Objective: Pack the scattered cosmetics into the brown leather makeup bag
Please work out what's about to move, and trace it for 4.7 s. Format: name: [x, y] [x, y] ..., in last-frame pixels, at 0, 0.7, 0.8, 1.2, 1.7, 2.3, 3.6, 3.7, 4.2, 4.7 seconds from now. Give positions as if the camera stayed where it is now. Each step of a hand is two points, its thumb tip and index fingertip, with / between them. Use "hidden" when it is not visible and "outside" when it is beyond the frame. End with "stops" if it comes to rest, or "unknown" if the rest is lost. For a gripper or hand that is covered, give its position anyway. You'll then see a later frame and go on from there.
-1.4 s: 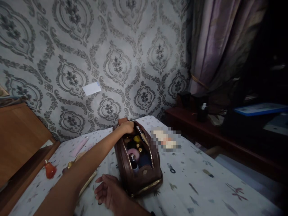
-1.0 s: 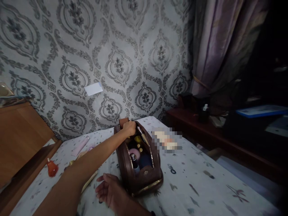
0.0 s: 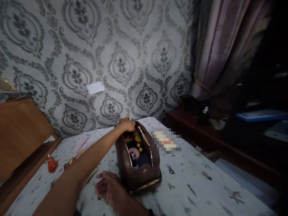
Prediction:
small jar with black lid: hidden [86, 161] [86, 161] [86, 161] [86, 161] [86, 161] [88, 178] [89, 179] [95, 175] [96, 173]
left hand: [135, 131]/[133, 129] [125, 197]/[126, 182] outside/[133, 195] outside [99, 199]/[102, 196] [83, 165]/[88, 155] [87, 185]/[91, 169] [87, 186]/[91, 170] [73, 176]/[75, 170] [71, 172]/[77, 166]
right hand: [104, 168]/[98, 177] [101, 175]/[99, 181] [101, 175]/[96, 183] [87, 186]/[89, 187] unknown

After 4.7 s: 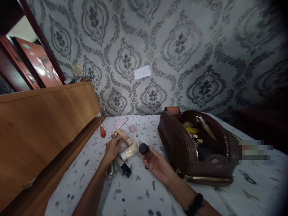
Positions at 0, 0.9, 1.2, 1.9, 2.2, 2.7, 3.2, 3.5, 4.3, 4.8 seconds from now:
peach foundation tube: [125, 137] [124, 138] [124, 138] [124, 138] [124, 138] [131, 139] [126, 136] stops
left hand: [121, 142]/[124, 139] [112, 138]/[113, 139] [110, 136]/[109, 144] [109, 142]/[115, 141] [115, 138]/[118, 138] [125, 139]/[130, 134] [144, 150]/[146, 143] [145, 155]/[143, 144] [142, 154]/[143, 143] [141, 153]/[142, 143]

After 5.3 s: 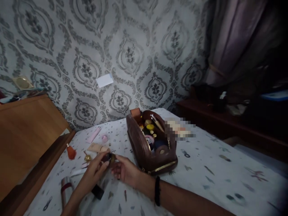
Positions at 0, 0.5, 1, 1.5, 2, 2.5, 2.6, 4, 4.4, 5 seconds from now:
small jar with black lid: [109, 158] [112, 157] [114, 151] [114, 153] [115, 153] [129, 119] [133, 115] hidden hidden hidden
left hand: [107, 162]/[110, 152] [110, 161]/[112, 151] [112, 151]/[114, 149] [113, 151]/[115, 150] [113, 154]/[114, 147] [129, 122]/[128, 115] [134, 118]/[133, 112] [142, 124]/[143, 121] [146, 126]/[144, 124] unknown
right hand: [116, 154]/[112, 163] [118, 154]/[115, 159] [117, 155]/[114, 158] [118, 152]/[114, 157] [117, 156]/[115, 154] [117, 158]/[115, 160] stops

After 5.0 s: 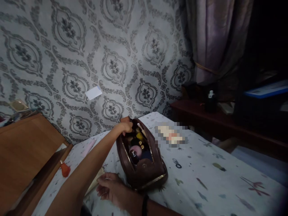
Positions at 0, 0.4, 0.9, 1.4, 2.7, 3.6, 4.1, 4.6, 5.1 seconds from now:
gold makeup brush: [77, 176] [77, 176] [77, 176] [77, 176] [77, 176] [77, 176] [77, 176] [73, 173] [69, 169]
peach foundation tube: [93, 165] [93, 165] [93, 165] [92, 165] [85, 167] stops
pink tube: [85, 148] [85, 148] [85, 148] [85, 148] [90, 153] [86, 154] stops

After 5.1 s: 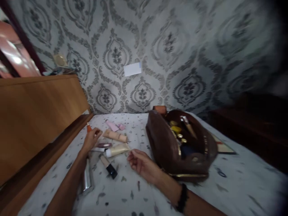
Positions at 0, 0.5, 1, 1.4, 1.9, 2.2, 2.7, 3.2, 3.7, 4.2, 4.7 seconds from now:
gold makeup brush: [99, 133] [109, 135] [123, 145] [124, 145] [124, 145] [125, 146] [123, 145] [122, 136] [167, 119] [191, 128] [198, 131]
left hand: [102, 133]/[100, 134] [106, 131]/[108, 130] [120, 140]/[124, 138] [120, 140]/[124, 138] [122, 141]/[124, 138] [123, 140]/[124, 140] [121, 143]/[122, 140] [119, 134]/[120, 131] [163, 113]/[162, 114] [191, 127]/[192, 126] [200, 128]/[200, 129]

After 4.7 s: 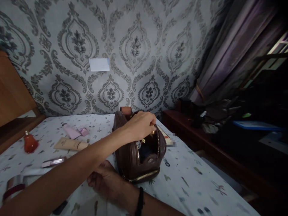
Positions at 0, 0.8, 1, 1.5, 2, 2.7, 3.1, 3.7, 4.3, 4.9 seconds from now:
left hand: [154, 128]/[154, 130] [154, 127]/[153, 125] [153, 130]/[153, 128] [142, 124]/[144, 123] [144, 120]/[145, 119] [153, 134]/[153, 130] unknown

